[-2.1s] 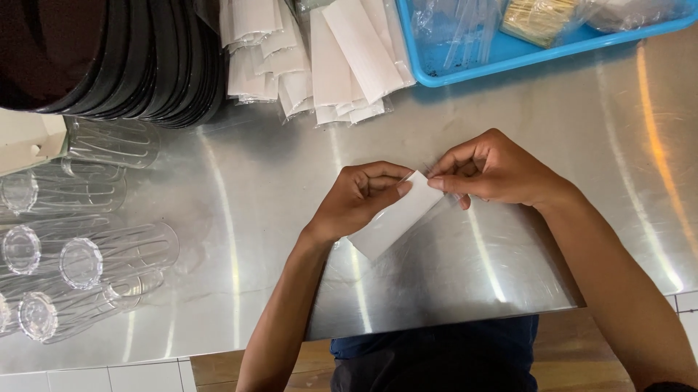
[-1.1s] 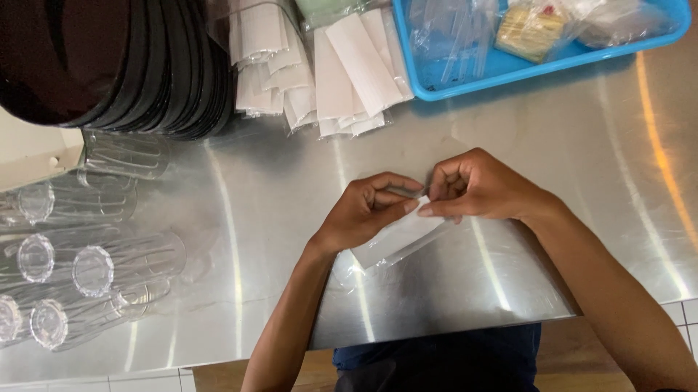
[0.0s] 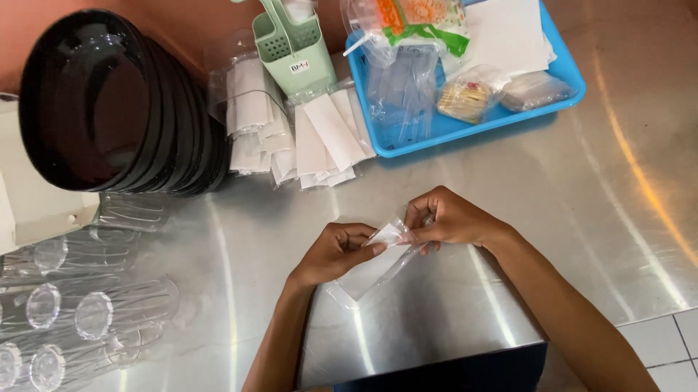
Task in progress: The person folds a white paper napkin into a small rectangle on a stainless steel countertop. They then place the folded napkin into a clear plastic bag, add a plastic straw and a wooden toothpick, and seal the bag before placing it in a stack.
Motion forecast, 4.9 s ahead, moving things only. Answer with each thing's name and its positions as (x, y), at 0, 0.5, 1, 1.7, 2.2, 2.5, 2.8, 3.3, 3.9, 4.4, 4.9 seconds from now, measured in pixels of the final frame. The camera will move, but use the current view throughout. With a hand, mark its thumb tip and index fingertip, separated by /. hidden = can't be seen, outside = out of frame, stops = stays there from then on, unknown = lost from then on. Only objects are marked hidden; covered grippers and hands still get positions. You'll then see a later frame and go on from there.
folded white paper napkin: (372, 265) (383, 259) (414, 171) (410, 180) (368, 187) (361, 187) (361, 180) (363, 151) (380, 145) (384, 151) (387, 143)
clear plastic bag: (376, 265) (389, 258) (429, 166) (415, 178) (376, 178) (368, 177) (371, 167) (377, 141) (400, 137) (404, 139) (404, 127)
clear plastic spoon: hidden hidden hidden hidden hidden hidden hidden (459, 104) (518, 93) (471, 84) (444, 95)
left hand: (382, 248)/(388, 242) (391, 241)/(394, 237) (442, 147)/(434, 152) (431, 160)/(418, 160) (386, 164)/(379, 164) (375, 164)/(378, 160) (373, 160)/(380, 156) (380, 138)/(396, 126) (389, 134)/(398, 120) (391, 140)/(397, 125) (394, 130)/(399, 119)
right hand: (402, 243)/(404, 240) (411, 235)/(414, 238) (457, 159)/(453, 158) (435, 159)/(435, 163) (412, 100)/(409, 121) (398, 123)/(419, 132) (413, 130)/(419, 133) (481, 91)/(481, 95) (606, 21)/(589, 30) (503, 30)/(498, 36) (458, 52)/(465, 59)

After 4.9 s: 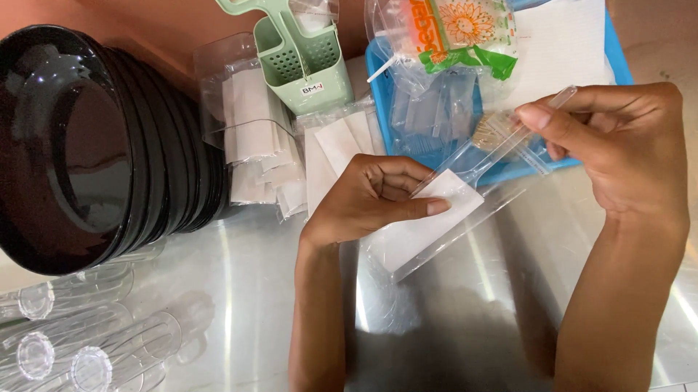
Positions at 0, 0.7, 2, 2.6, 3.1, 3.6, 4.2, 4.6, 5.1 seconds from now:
folded white paper napkin: (429, 222) (435, 215) (447, 189) (451, 189) (449, 199) (460, 210) (457, 183) (456, 189) (466, 182)
clear plastic bag: (452, 205) (462, 193) (462, 175) (465, 176) (462, 184) (472, 191) (463, 157) (470, 169) (480, 164)
clear plastic spoon: (497, 156) (482, 160) (470, 164) (469, 170) (459, 183) (470, 192) (463, 165) (467, 171) (477, 166)
left hand: (440, 210)/(444, 191) (451, 204)/(452, 181) (439, 151)/(457, 145) (442, 150)/(461, 147) (449, 153)/(469, 151) (485, 190)/(489, 171) (486, 170)/(478, 164) (490, 177)/(481, 161) (501, 181)/(488, 175)
right hand: (523, 108)/(530, 116) (532, 87)/(539, 82) (525, 99)/(504, 120) (516, 99)/(487, 140) (483, 149)/(477, 160) (487, 148)/(478, 149) (515, 149)/(517, 148) (504, 153)/(511, 148) (509, 151)/(509, 141)

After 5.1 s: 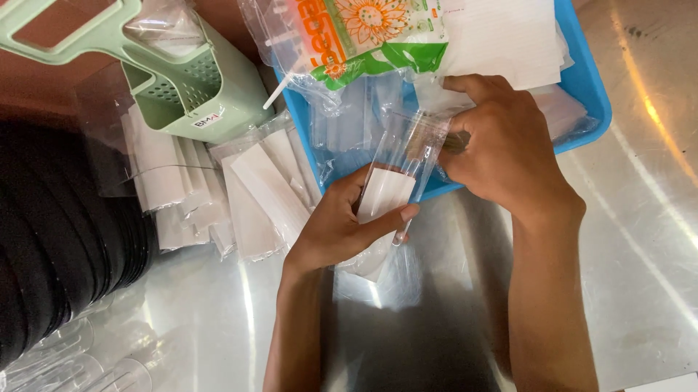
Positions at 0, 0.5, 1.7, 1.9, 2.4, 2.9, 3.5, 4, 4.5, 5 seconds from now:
folded white paper napkin: (378, 215) (375, 219) (368, 234) (350, 241) (339, 246) (344, 243) (348, 242) (351, 245) (356, 243) (358, 248)
clear plastic bag: (393, 192) (390, 195) (379, 204) (359, 213) (348, 221) (355, 216) (361, 214) (362, 217) (365, 220) (370, 223)
clear plastic spoon: (389, 194) (385, 199) (378, 212) (357, 221) (347, 233) (352, 229) (358, 228) (361, 231) (365, 227) (368, 232)
wooden toothpick: hidden hidden (445, 127) (420, 126) (412, 137) (396, 162) (403, 171) (398, 178) (387, 192) (389, 203)
left hand: (415, 212)/(405, 202) (411, 213)/(404, 202) (372, 188)/(400, 173) (341, 190)/(390, 186) (335, 196)/(385, 188) (342, 191)/(387, 189) (342, 188)/(390, 188) (346, 187)/(396, 189) (353, 183)/(399, 184) (356, 183)/(401, 188)
right hand: (443, 154)/(442, 141) (448, 153)/(429, 136) (457, 90)/(465, 84) (444, 89)/(450, 81) (429, 95)/(437, 83) (408, 128)/(415, 115) (421, 135)/(428, 120) (411, 152)/(411, 137) (415, 147)/(401, 157) (412, 136)/(411, 170)

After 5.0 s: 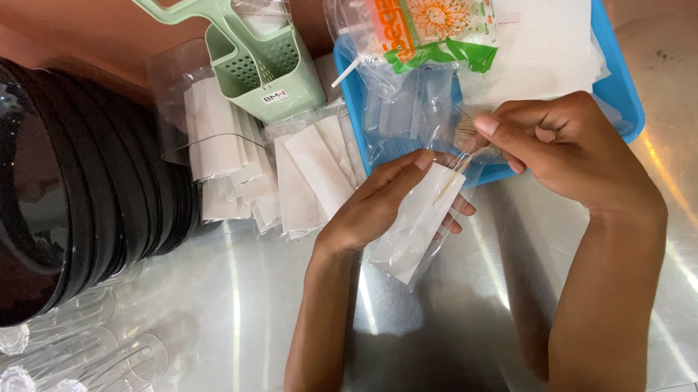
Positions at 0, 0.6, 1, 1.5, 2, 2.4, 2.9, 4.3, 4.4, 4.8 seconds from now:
folded white paper napkin: (420, 222) (421, 223) (420, 217) (419, 223) (389, 303) (388, 307) (388, 312) (398, 317) (398, 314) (397, 311)
clear plastic bag: (432, 200) (432, 203) (430, 196) (420, 210) (387, 282) (387, 286) (388, 295) (398, 309) stops
clear plastic spoon: (431, 207) (432, 208) (430, 200) (423, 213) (392, 288) (390, 291) (390, 298) (398, 309) stops
wooden toothpick: (450, 183) (449, 186) (439, 180) (432, 178) (391, 273) (390, 275) (388, 278) (397, 289) stops
left hand: (429, 157)/(463, 169) (431, 159)/(465, 172) (423, 149)/(456, 163) (409, 161)/(439, 164) (375, 264)/(375, 247) (373, 258)/(374, 248) (372, 260)/(375, 251) (377, 271)/(379, 259) (376, 264)/(370, 243) (378, 264)/(375, 245)
right hand: (483, 119)/(474, 154) (489, 118)/(475, 151) (512, 82)/(503, 101) (442, 175)/(441, 187) (398, 264)/(399, 264) (397, 258)/(394, 249) (400, 257)/(395, 244) (403, 259)/(398, 249) (402, 260)/(398, 248) (405, 267)/(402, 246)

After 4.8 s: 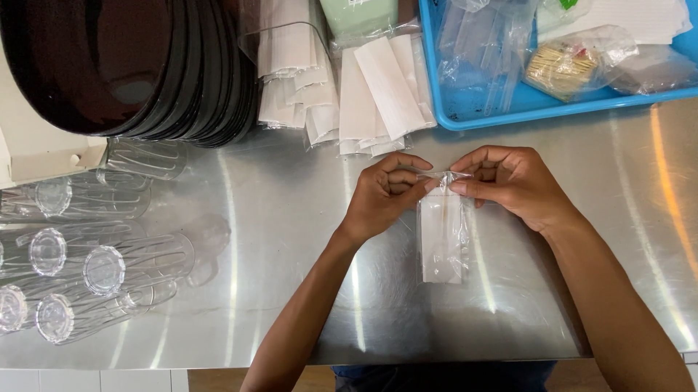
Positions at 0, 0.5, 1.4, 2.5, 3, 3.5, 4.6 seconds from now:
folded white paper napkin: (441, 235) (442, 236) (454, 228) (383, 201) (273, 108) (286, 89) hidden
clear plastic bag: (443, 229) (443, 230) (456, 224) (384, 199) (273, 105) (285, 87) hidden
left hand: (430, 185)/(429, 169) (432, 185)/(433, 174) (480, 226)/(458, 184) (364, 174)/(357, 152) (270, 101)/(266, 86) (258, 106)/(271, 90) (248, 101)/(278, 87)
right hand: (456, 193)/(455, 174) (455, 179)/(452, 174) (455, 175)/(457, 171) (382, 266)/(373, 225) (274, 152)/(250, 134) (295, 88)/(257, 86) (281, 78)/(276, 82)

